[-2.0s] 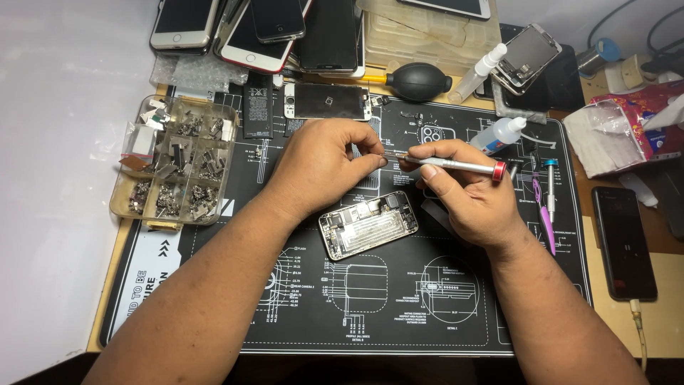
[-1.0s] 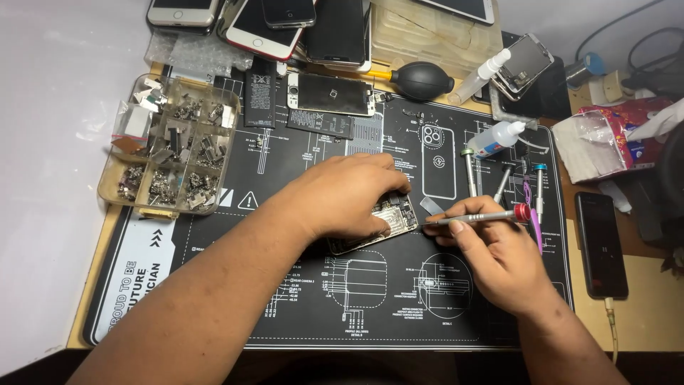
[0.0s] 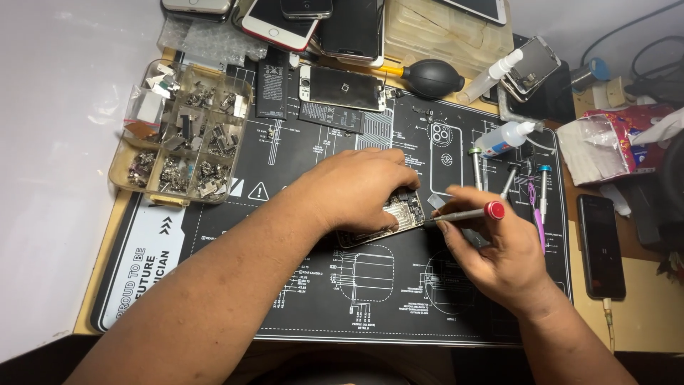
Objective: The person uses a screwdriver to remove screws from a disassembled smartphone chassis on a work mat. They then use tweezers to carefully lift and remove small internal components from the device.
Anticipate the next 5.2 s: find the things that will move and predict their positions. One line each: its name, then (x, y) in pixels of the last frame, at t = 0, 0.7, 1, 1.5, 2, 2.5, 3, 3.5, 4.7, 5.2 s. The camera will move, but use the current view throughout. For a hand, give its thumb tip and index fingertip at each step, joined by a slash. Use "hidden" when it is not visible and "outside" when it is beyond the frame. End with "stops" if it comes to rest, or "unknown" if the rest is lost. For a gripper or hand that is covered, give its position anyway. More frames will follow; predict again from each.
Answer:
silver screwdriver with red cap: (468, 214) (463, 206) (464, 207) (463, 210) (464, 208) (463, 207) (467, 207) (466, 146) (440, 118) (480, 134)
left hand: (393, 221)/(414, 190) (392, 224)/(412, 190) (392, 223)/(410, 192) (393, 225)/(412, 191) (393, 223)/(412, 191) (393, 222)/(413, 190) (391, 220)/(411, 189) (365, 68)/(359, 86) (377, 99)/(379, 111) (400, 142)/(405, 127)
right hand: (444, 229)/(455, 191) (472, 213)/(491, 173) (475, 212)/(494, 176) (470, 215)/(494, 179) (460, 208)/(486, 180) (468, 208)/(488, 175) (450, 216)/(498, 172) (453, 150)/(451, 148) (424, 120)/(419, 113) (458, 135)/(449, 120)

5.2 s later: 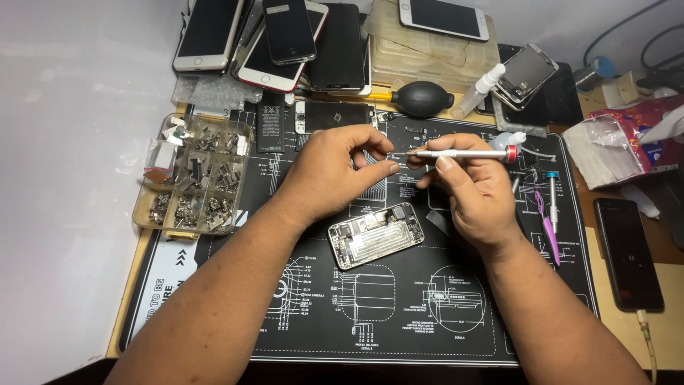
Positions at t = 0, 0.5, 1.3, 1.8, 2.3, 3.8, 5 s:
silver screwdriver with red cap: (464, 154) (458, 156) (461, 157) (468, 156) (468, 177) (442, 199) (429, 202)
left hand: (386, 168)/(390, 154) (383, 163)/(390, 159) (385, 167)/(392, 165) (382, 172)/(390, 162) (379, 196)/(380, 196) (363, 202)/(388, 208) (365, 204)/(391, 206)
right hand: (441, 157)/(432, 142) (438, 161)/(429, 147) (439, 162)/(433, 151) (442, 160)/(434, 151) (440, 189)/(428, 181) (428, 210)/(422, 206) (441, 208)/(437, 167)

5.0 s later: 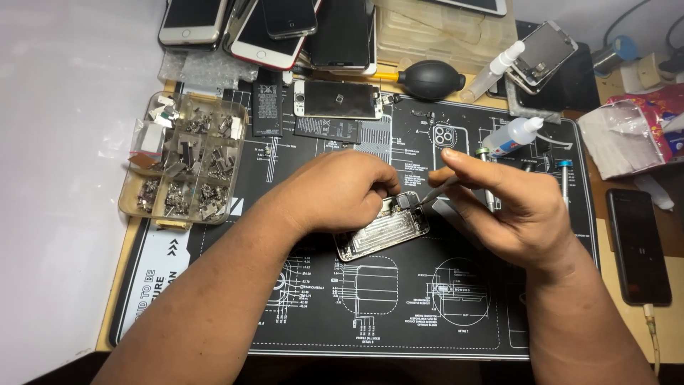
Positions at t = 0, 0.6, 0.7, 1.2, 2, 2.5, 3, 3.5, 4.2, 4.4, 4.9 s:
silver screwdriver with red cap: (439, 190) (441, 194) (439, 195) (440, 194) (533, 151) (464, 165) (481, 161) (473, 164) (494, 154) (495, 158) (498, 167)
left hand: (370, 192)/(398, 194) (370, 192)/(399, 195) (369, 194)/(398, 195) (392, 228)/(398, 196) (374, 249)/(397, 188) (361, 117)/(352, 129) (347, 121)/(356, 121) (368, 135)/(370, 134) (361, 89)/(361, 100) (353, 100)/(360, 118) (385, 120)/(396, 136)
right hand: (451, 198)/(450, 154) (448, 192)/(449, 159) (448, 196)/(449, 157) (447, 192)/(447, 152) (524, 147)/(507, 148) (450, 175)/(446, 164) (464, 173)/(456, 169) (457, 172)/(448, 163) (465, 157)/(460, 150) (467, 161)/(463, 150) (462, 165)/(466, 150)

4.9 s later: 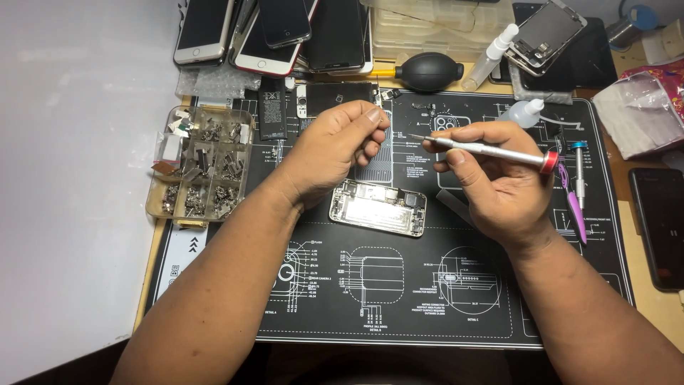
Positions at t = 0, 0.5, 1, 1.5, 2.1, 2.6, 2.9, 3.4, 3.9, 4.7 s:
silver screwdriver with red cap: (487, 151) (492, 152) (483, 158) (484, 158) (481, 157) (482, 159) (484, 157) (500, 154) (472, 169) (452, 177)
left hand: (377, 115)/(389, 129) (396, 126)/(406, 141) (402, 133)/(410, 145) (402, 133)/(411, 144) (401, 132)/(411, 143) (404, 132)/(410, 147) (398, 129)/(412, 143) (393, 122)/(414, 138) (393, 146)/(390, 156) (341, 225)/(369, 194)
right hand: (452, 152)/(455, 137) (459, 156)/(463, 139) (450, 161)/(453, 143) (454, 162)/(457, 143) (449, 160)/(452, 142) (451, 161)/(451, 144) (452, 160)/(454, 143) (467, 156)/(469, 139) (449, 181)/(447, 184) (421, 189)/(413, 182)

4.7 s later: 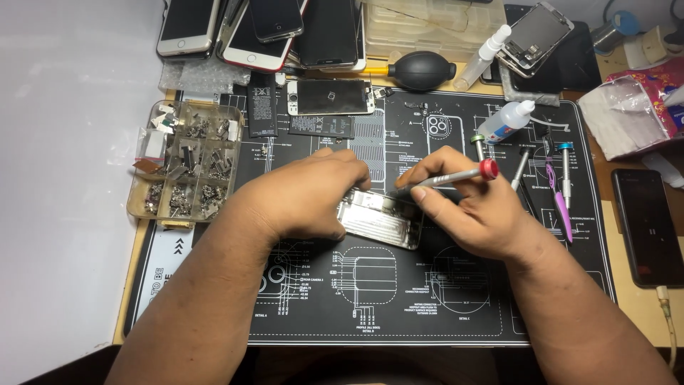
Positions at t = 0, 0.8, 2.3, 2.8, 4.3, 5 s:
silver screwdriver with red cap: (449, 179) (414, 197) (387, 195) (386, 195) (388, 192) (478, 197)
left hand: (335, 226)/(363, 195) (347, 243)/(365, 207) (344, 242)/(367, 207) (344, 240)/(365, 207) (346, 239)/(365, 207) (346, 241)/(374, 203)
right hand: (418, 191)/(410, 184) (395, 212)/(393, 208) (407, 191)/(401, 158) (400, 199)/(401, 158) (390, 192)/(401, 156) (474, 201)/(469, 162)

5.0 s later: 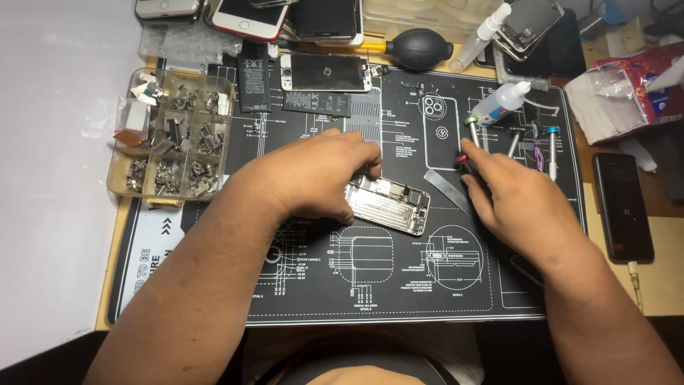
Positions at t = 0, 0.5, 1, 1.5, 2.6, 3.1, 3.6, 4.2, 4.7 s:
left hand: (345, 220)/(373, 182) (345, 224)/(373, 181) (343, 225)/(372, 182) (347, 227)/(371, 183) (343, 222)/(370, 183) (345, 227)/(372, 183) (346, 226)/(373, 185) (374, 224)/(401, 196) (373, 204)/(382, 216)
right hand: (470, 181)/(466, 143) (427, 209)/(404, 193) (417, 208)/(396, 197) (422, 204)/(397, 197) (427, 212)/(396, 199) (432, 218)/(396, 197) (420, 216)/(400, 202) (466, 229)/(435, 198) (539, 208)/(532, 185)

